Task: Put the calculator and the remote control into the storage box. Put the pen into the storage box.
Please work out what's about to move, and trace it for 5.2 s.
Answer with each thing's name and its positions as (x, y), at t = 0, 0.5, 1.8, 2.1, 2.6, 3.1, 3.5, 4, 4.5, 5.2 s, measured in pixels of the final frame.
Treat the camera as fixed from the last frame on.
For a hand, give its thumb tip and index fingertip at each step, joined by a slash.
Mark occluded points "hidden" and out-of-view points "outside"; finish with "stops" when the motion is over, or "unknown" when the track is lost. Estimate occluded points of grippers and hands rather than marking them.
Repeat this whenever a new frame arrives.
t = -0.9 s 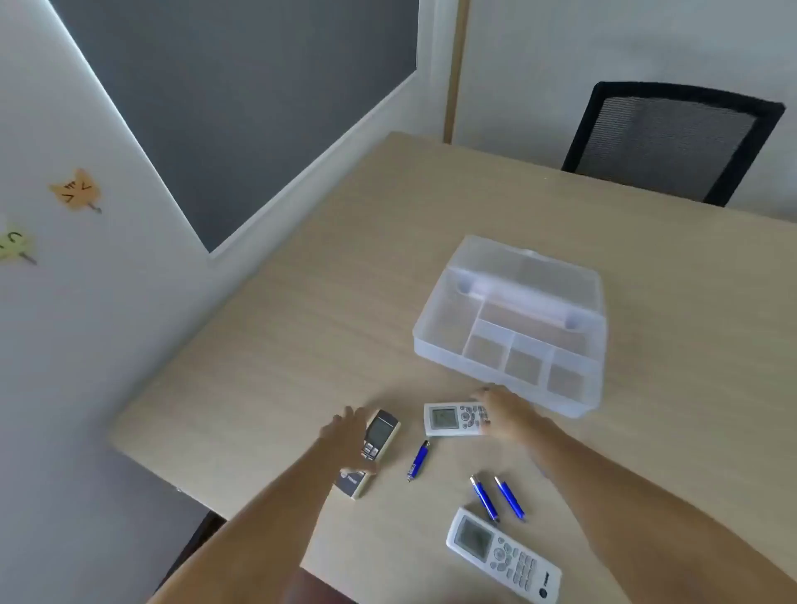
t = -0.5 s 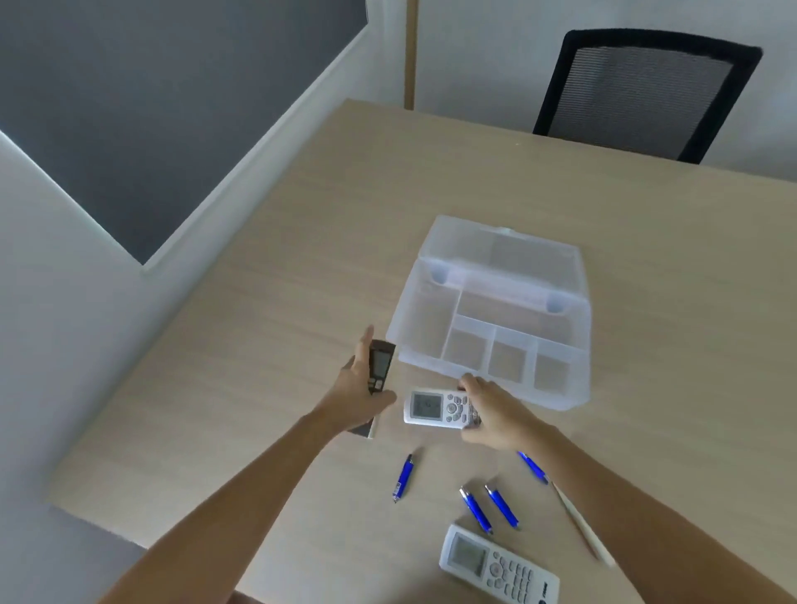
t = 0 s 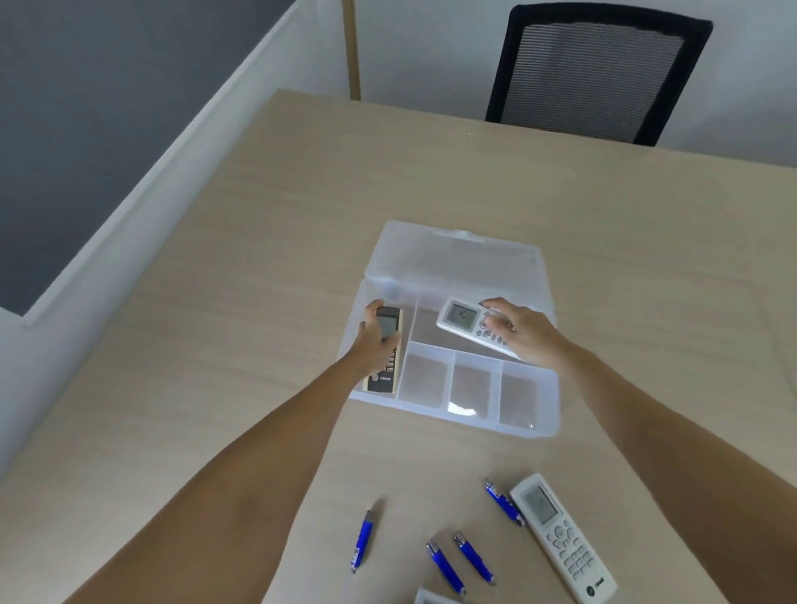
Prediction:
small white remote control: (483, 328) (454, 341) (470, 354) (470, 354) hidden hidden hidden hidden hidden hidden
white remote control: (438, 599) (438, 599) (470, 392) (471, 327) (459, 341) hidden hidden hidden hidden hidden
white remote control: (563, 538) (563, 538) (632, 432) (590, 360) (524, 320) (459, 338) stops
blue pen: (362, 540) (362, 540) (362, 540) (362, 540) (362, 540) (362, 540) (362, 540) (366, 523) (431, 549) (411, 368)
blue pen: (446, 568) (446, 568) (446, 568) (446, 568) (446, 568) (446, 568) (446, 568) (446, 568) (446, 568) (416, 372)
blue pen: (473, 558) (473, 558) (473, 558) (473, 558) (473, 558) (473, 558) (473, 558) (473, 558) (496, 479) (526, 376)
blue pen: (504, 503) (504, 503) (504, 503) (504, 503) (504, 503) (504, 503) (504, 503) (501, 499) (504, 533) (524, 371)
left hand: (393, 333)/(383, 303) (408, 337)/(388, 319) (457, 443)/(463, 377) (464, 312)/(471, 303) (428, 322)/(448, 312) (337, 347)/(355, 320) (347, 346)/(336, 329) (370, 525)/(363, 516) (427, 546)/(423, 524) (411, 377)/(414, 347)
right hand: (487, 318)/(482, 306) (458, 330)/(463, 357) (622, 480)/(640, 440) (584, 398)/(598, 361) (524, 349)/(527, 312) (456, 330)/(452, 321) (506, 342)/(502, 328) (505, 508)/(506, 493) (501, 537)/(517, 560) (527, 377)/(523, 394)

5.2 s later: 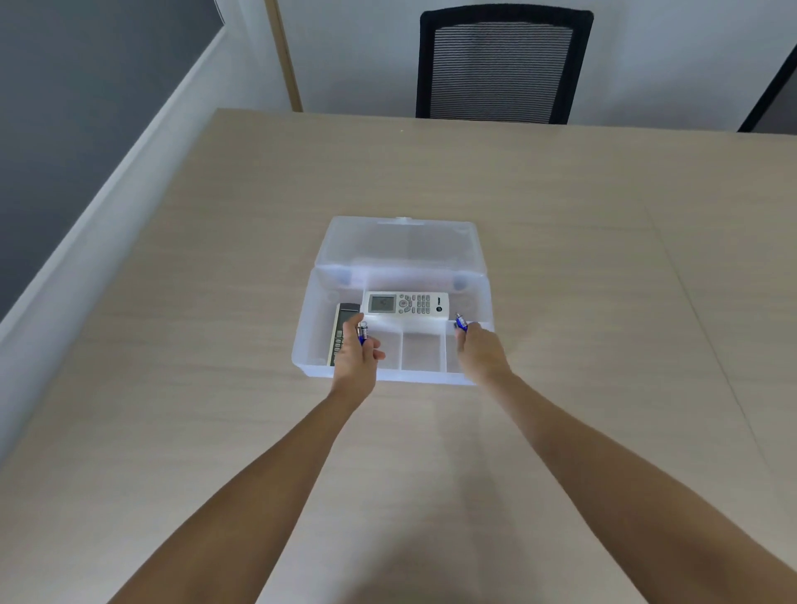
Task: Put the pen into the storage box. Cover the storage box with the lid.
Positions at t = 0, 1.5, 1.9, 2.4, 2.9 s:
clear plastic storage box with hinged lid: (397, 299) (397, 299) (397, 299) (414, 288) (398, 321)
left hand: (363, 343)/(363, 317) (444, 340)/(444, 317) (362, 354)/(297, 310) (381, 375)/(310, 321) (339, 351)/(306, 329)
right hand: (464, 328)/(465, 345) (483, 316)/(491, 314) (453, 253)/(462, 256) (528, 225)/(499, 240) (451, 353)/(474, 325)

